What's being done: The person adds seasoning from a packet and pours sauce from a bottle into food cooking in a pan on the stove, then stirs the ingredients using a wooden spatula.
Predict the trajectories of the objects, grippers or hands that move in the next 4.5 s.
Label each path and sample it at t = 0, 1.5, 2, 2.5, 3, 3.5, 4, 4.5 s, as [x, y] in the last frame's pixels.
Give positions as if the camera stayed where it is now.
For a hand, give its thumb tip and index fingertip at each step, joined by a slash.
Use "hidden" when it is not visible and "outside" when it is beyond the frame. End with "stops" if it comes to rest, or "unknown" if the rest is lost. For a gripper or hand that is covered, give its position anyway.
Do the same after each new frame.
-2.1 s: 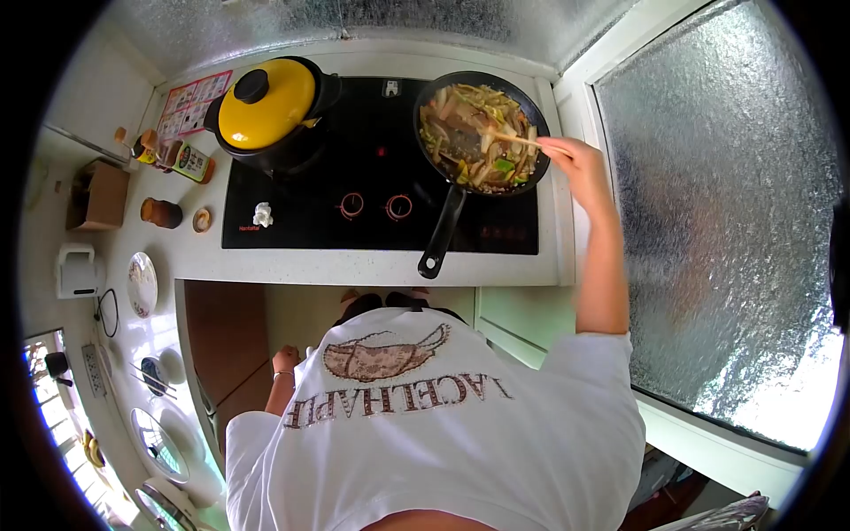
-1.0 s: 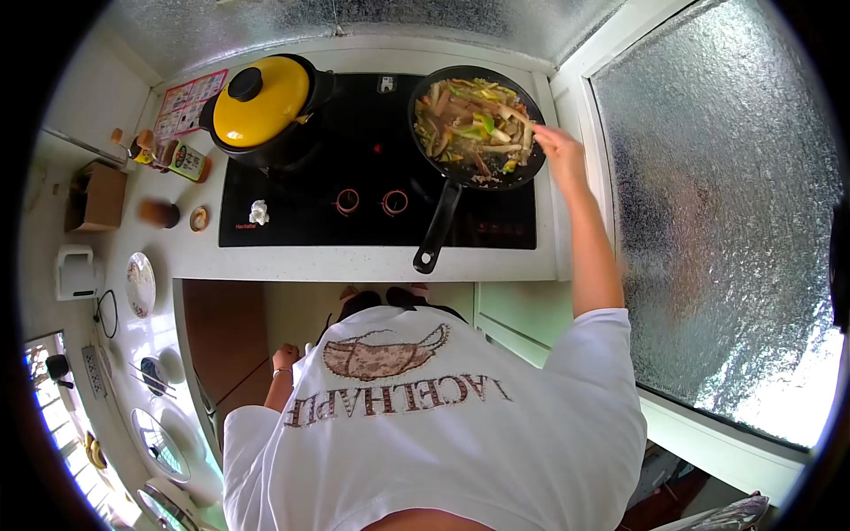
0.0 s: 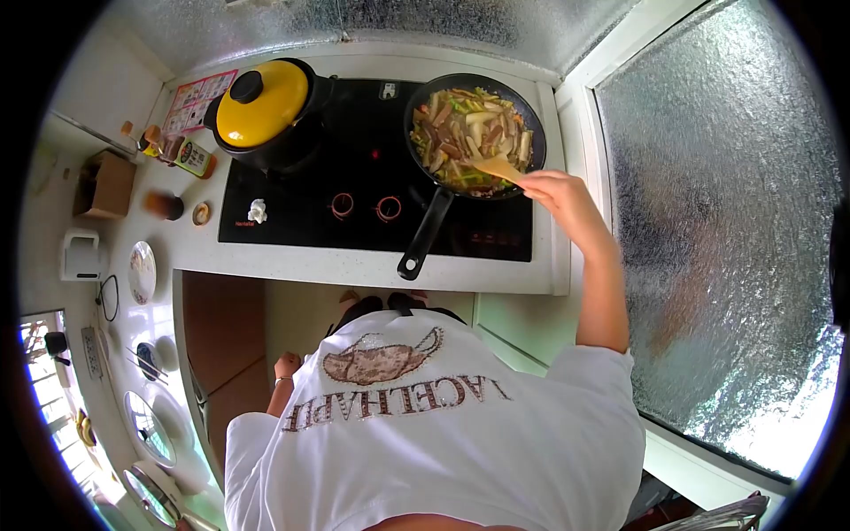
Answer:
wooden spatula: [505, 170] [516, 148] [491, 126] [549, 129] [549, 136] [503, 111] [474, 114] [481, 148]
right hand: [531, 190]/[525, 179] [552, 132]/[545, 133] [534, 117]/[527, 119] [580, 121]/[574, 122] [576, 120]/[570, 122] [525, 107]/[523, 103] [499, 121]/[496, 113] [512, 159]/[505, 149]

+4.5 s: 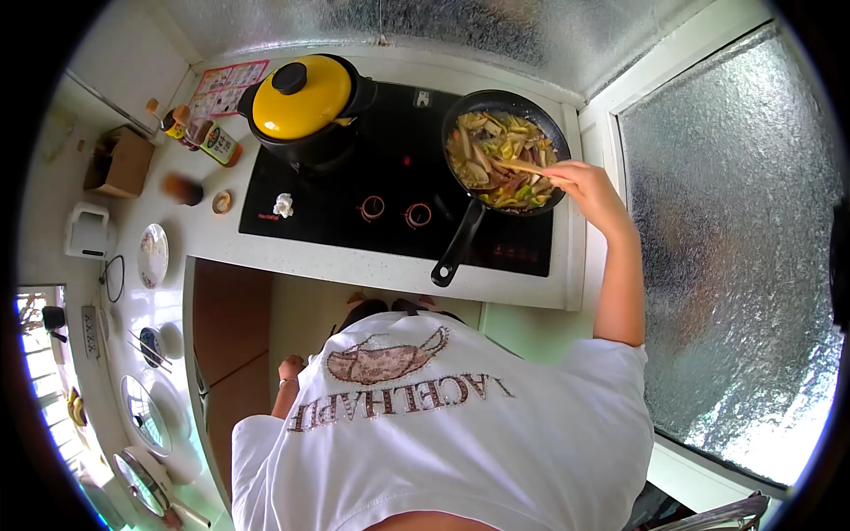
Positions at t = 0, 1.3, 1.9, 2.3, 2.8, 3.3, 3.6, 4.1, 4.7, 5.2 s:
wooden spatula: [523, 167] [540, 172] [552, 173] [538, 159] [526, 193] [525, 167] [540, 202] [513, 208] [520, 200] [531, 204]
dark sauce bottle with yellow label: [173, 126] [173, 126] [173, 126] [173, 126] [173, 126] [173, 126] [174, 128] [151, 115] [178, 224] [272, 293]
left hand: [303, 355]/[304, 360] [306, 356]/[302, 360] [306, 353]/[302, 355] [305, 350]/[302, 353] [247, 293]/[248, 293] [149, 146]/[140, 144] [173, 112]/[163, 113] [139, 101]/[141, 102] [139, 190]/[151, 176] [242, 266]/[251, 257]
right hand: [551, 181]/[545, 170] [551, 156]/[551, 160] [573, 169]/[568, 166] [558, 178]/[554, 170] [559, 221]/[556, 209] [553, 214]/[557, 198] [559, 264]/[565, 253] [515, 259]/[521, 249] [548, 248]/[546, 233] [553, 254]/[553, 236]

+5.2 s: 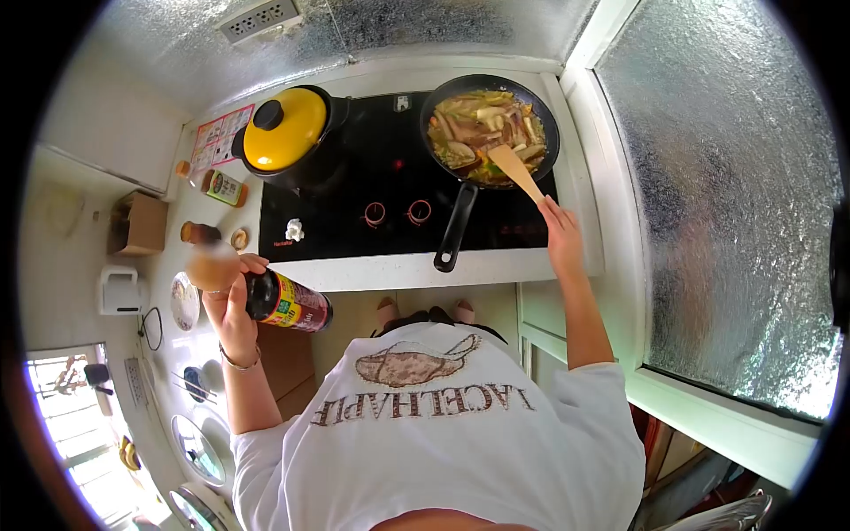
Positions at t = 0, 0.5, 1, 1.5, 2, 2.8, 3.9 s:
wooden spatula: [518, 174] [498, 141] [503, 156] [530, 128] [473, 158] [493, 150] [515, 144]
dark sauce bottle with yellow label: [272, 297] [286, 316] [264, 317] [256, 311] [254, 299] [251, 303] [257, 299]
left hand: [241, 276]/[250, 269] [251, 296]/[256, 290] [231, 298]/[237, 294] [223, 295]/[227, 288] [224, 282]/[229, 276] [221, 288]/[225, 281] [229, 281]/[233, 276]
right hand: [553, 218]/[547, 200] [526, 180]/[518, 161] [534, 196]/[527, 177] [561, 159]/[557, 146] [513, 203]/[504, 181] [521, 196]/[516, 173] [539, 195]/[540, 176]

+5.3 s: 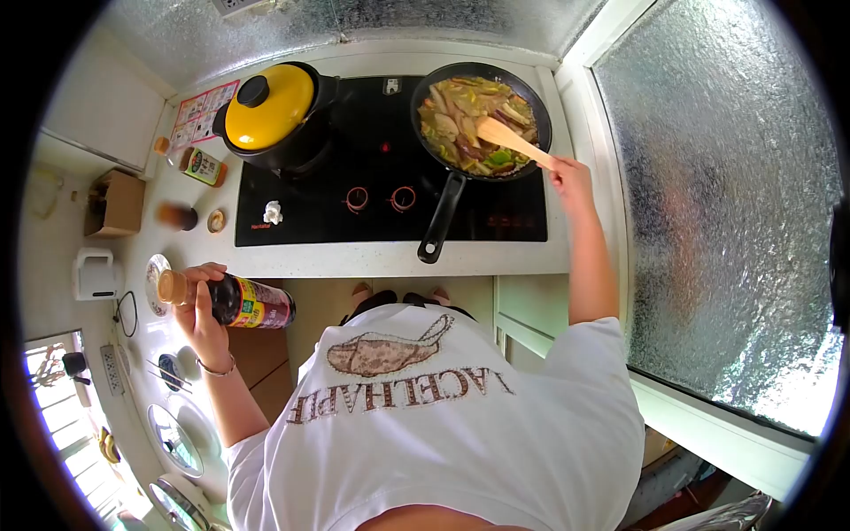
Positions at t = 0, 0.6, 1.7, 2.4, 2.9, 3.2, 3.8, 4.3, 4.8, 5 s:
wooden spatula: [514, 142] [530, 148] [502, 136] [173, 293] [171, 286] stops
dark sauce bottle with yellow label: [239, 301] [266, 318] [193, 407] [201, 482] [175, 449] [143, 413] [150, 411] [151, 389] [206, 326] [262, 298]
left hand: [206, 284]/[210, 278] [224, 304]/[229, 301] [175, 400]/[175, 398] [199, 479]/[195, 478] [170, 440]/[168, 440] [157, 405]/[151, 406] [163, 404]/[153, 399] [157, 391]/[152, 388] [206, 387]/[165, 312] [298, 356]/[260, 265]
right hand: [561, 158]/[557, 157] [573, 160]/[569, 158] [548, 192]/[537, 184] [185, 283]/[187, 283] [148, 296]/[146, 284] [143, 431]/[128, 412] [117, 403]/[136, 405] [145, 353]/[148, 350] [235, 366]/[234, 307] [283, 359]/[276, 283]

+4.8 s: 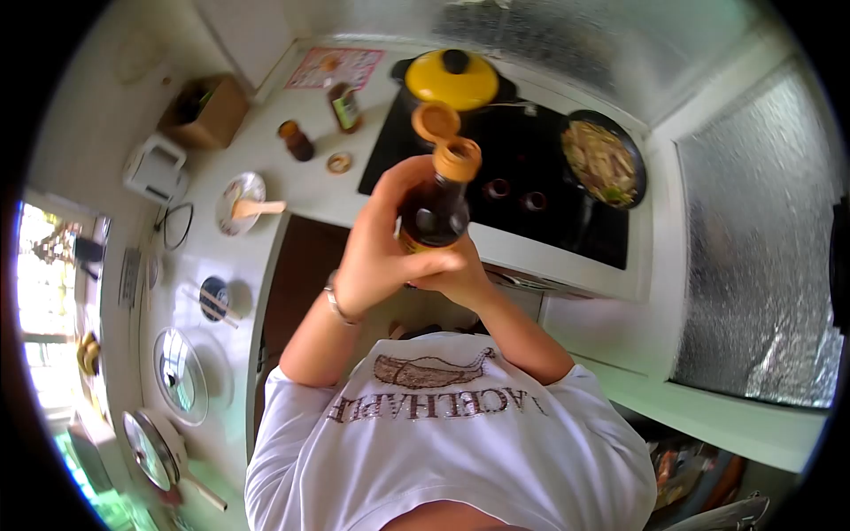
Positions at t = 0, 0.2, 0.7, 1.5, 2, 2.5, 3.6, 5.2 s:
dark sauce bottle with yellow label: [436, 212] [520, 205] [592, 165] [589, 154] [594, 148] [601, 143] [609, 138] [624, 130]
left hand: [466, 256]/[433, 167] [549, 259]/[530, 178] [600, 187]/[590, 148] [589, 177]/[585, 141] [591, 171]/[589, 136] [597, 165]/[597, 132] [601, 158]/[606, 127] [617, 148]/[620, 119]
right hand: [409, 277]/[429, 219] [510, 267]/[517, 203] [632, 284]/[646, 245] [645, 287]/[654, 255] unknown

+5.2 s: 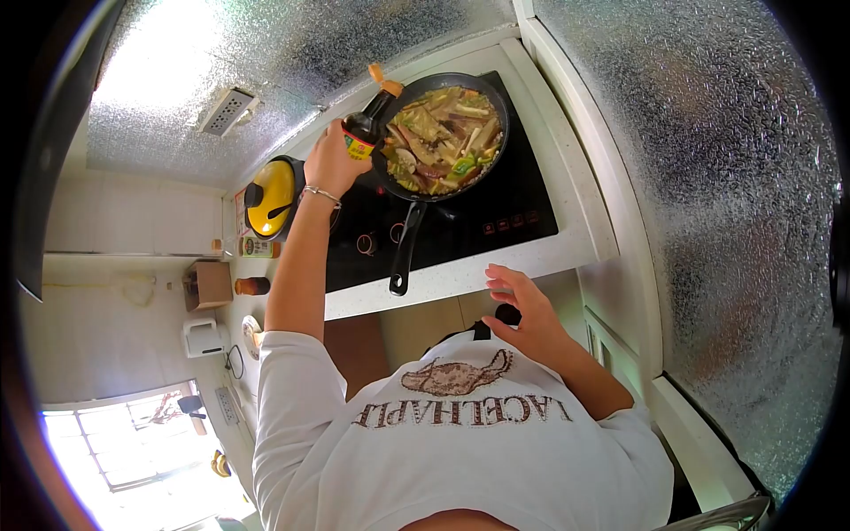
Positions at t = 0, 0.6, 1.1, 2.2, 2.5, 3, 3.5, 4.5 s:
dark sauce bottle with yellow label: [363, 130] [314, 157] [275, 301] [207, 359] [193, 343] [164, 325] [183, 299] [189, 296]
left hand: [370, 159]/[345, 128] [339, 161]/[305, 139] [297, 325]/[269, 273] [210, 362]/[203, 352] [197, 338]/[190, 339] [164, 320]/[160, 323] [185, 297]/[178, 301] [191, 292]/[185, 303]

